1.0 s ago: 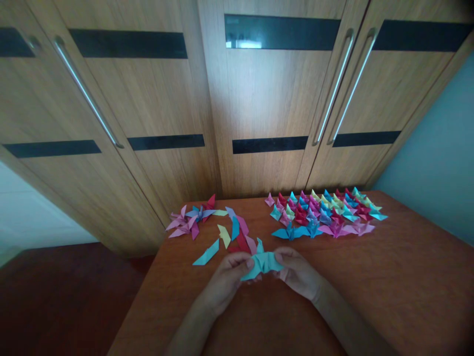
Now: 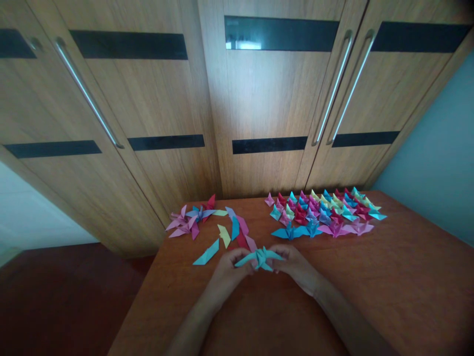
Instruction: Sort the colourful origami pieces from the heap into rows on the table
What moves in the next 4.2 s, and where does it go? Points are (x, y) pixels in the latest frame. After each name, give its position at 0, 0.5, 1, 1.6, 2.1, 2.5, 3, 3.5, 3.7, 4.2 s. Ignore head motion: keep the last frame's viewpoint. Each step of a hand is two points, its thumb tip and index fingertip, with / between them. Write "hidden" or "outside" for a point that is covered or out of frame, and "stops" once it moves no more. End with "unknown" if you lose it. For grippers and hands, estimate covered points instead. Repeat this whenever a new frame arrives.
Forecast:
light turquoise origami crane: (261, 257) (262, 261) (263, 266) (263, 257) (260, 252) (257, 248) (267, 241) (397, 221) (398, 225) (381, 224)
left hand: (258, 261)/(257, 265) (261, 272)/(262, 276) (251, 265)/(256, 275) (247, 254)/(250, 264) (246, 250)/(248, 264) (247, 247)/(249, 262) (251, 252)/(256, 268) stops
right hand: (267, 262)/(265, 264) (270, 271)/(271, 275) (278, 257)/(277, 272) (281, 251)/(285, 263) (280, 239)/(283, 254) (277, 243)/(277, 252) (277, 247)/(277, 253) (403, 232)/(407, 233) (402, 236)/(407, 237) (385, 231)/(389, 231)

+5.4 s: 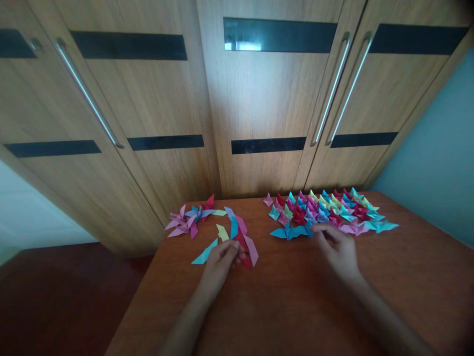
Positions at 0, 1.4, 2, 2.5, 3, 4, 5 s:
pink origami crane: (183, 227) (202, 224) (252, 244) (250, 255) (252, 261) (253, 253) (251, 253)
left hand: (240, 244)/(244, 254) (196, 230)/(195, 231) (242, 254)/(243, 242) (241, 254)/(249, 251) (247, 260)/(250, 269) (243, 251)/(243, 257) (246, 258)/(246, 257)
right hand: (316, 232)/(311, 231) (263, 249)/(260, 256) (259, 244)/(256, 248) (258, 252)/(254, 260) (256, 258)/(252, 262) (264, 247)/(265, 251) (262, 251)/(261, 251)

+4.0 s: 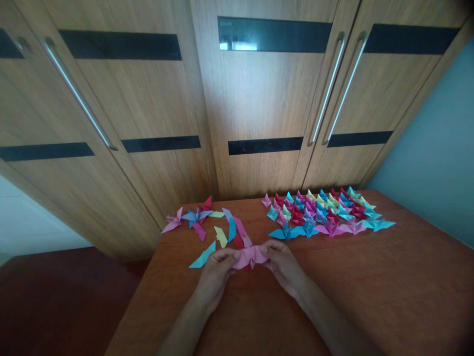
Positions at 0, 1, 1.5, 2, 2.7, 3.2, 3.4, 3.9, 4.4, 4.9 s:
pink origami crane: (251, 256) (248, 256) (247, 247) (247, 246) (247, 248) (310, 225) (373, 223) (382, 235) (377, 234) (375, 233)
left hand: (241, 254)/(241, 260) (244, 261)/(245, 260) (234, 249)/(238, 254) (235, 248)/(238, 253) (241, 252)/(243, 255) (235, 245)/(244, 254) (238, 247)/(246, 256) stops
right hand: (262, 250)/(264, 254) (260, 254)/(260, 254) (266, 241)/(263, 240) (268, 237)/(267, 234) (257, 255)/(257, 259) (318, 239)/(317, 238) (378, 237)/(382, 235) (385, 243)/(392, 245) (381, 242)/(385, 243) (380, 239)/(384, 239)

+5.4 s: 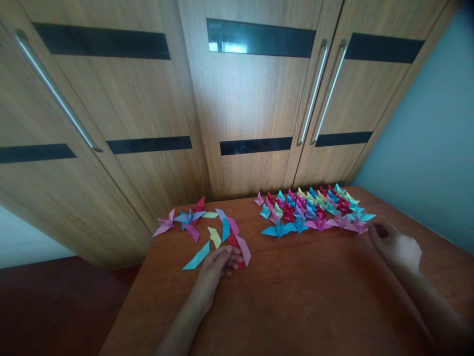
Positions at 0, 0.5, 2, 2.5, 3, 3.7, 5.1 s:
pink origami crane: (165, 223) (165, 223) (225, 229) (243, 243) (242, 249) (243, 255) (241, 257)
left hand: (232, 247)/(239, 253) (211, 238)/(214, 234) (221, 237)/(222, 233) (230, 247)/(231, 239) (239, 252)/(243, 249) (237, 256)/(243, 255) (236, 254)/(232, 257)
right hand: (367, 229)/(372, 227) (280, 240)/(277, 241) (248, 247)/(243, 248) (255, 247)/(250, 251) (252, 250)/(248, 257) (249, 253)/(245, 257) (252, 252)/(256, 253)

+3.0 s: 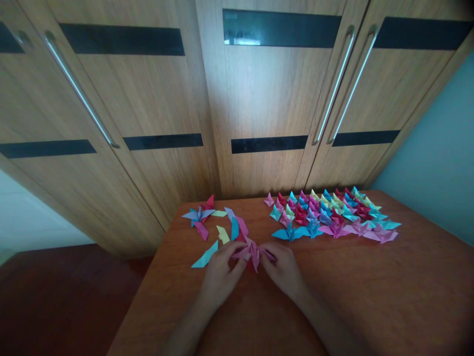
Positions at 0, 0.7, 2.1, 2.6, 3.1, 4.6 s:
pink origami crane: (253, 252) (253, 258) (252, 260) (252, 254) (252, 254) (255, 264)
left hand: (249, 255)/(253, 251) (247, 258)/(253, 257) (245, 256)/(241, 259) (249, 252)/(246, 259) (249, 261)/(251, 261) (246, 262)/(248, 268)

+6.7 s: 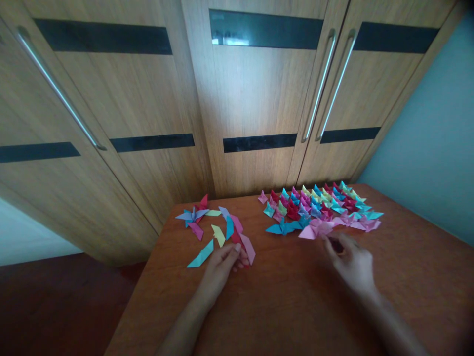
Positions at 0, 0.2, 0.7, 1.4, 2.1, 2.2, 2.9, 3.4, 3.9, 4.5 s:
pink origami crane: (318, 228) (349, 229) stops
lavender origami crane: (192, 216) (192, 216) (192, 216) (192, 216) (192, 216) (192, 216) (195, 214) (244, 240) (251, 250) (251, 257)
left hand: (242, 245)/(247, 259) (243, 245)/(247, 260) (243, 246)/(247, 260) (242, 245)/(248, 260) (212, 229)/(215, 235) (202, 223)/(203, 227) (196, 215)/(189, 224) (241, 246)/(237, 252) (240, 249)/(243, 242) (246, 256)/(248, 259)
right hand: (326, 241)/(326, 239) (355, 243)/(357, 240) (353, 239)/(356, 237) (351, 237)/(354, 236) (264, 248)/(268, 256) (260, 250)/(264, 258) (261, 249)/(264, 258) (258, 236)/(254, 247) (257, 245)/(254, 254) (253, 253)/(252, 253)

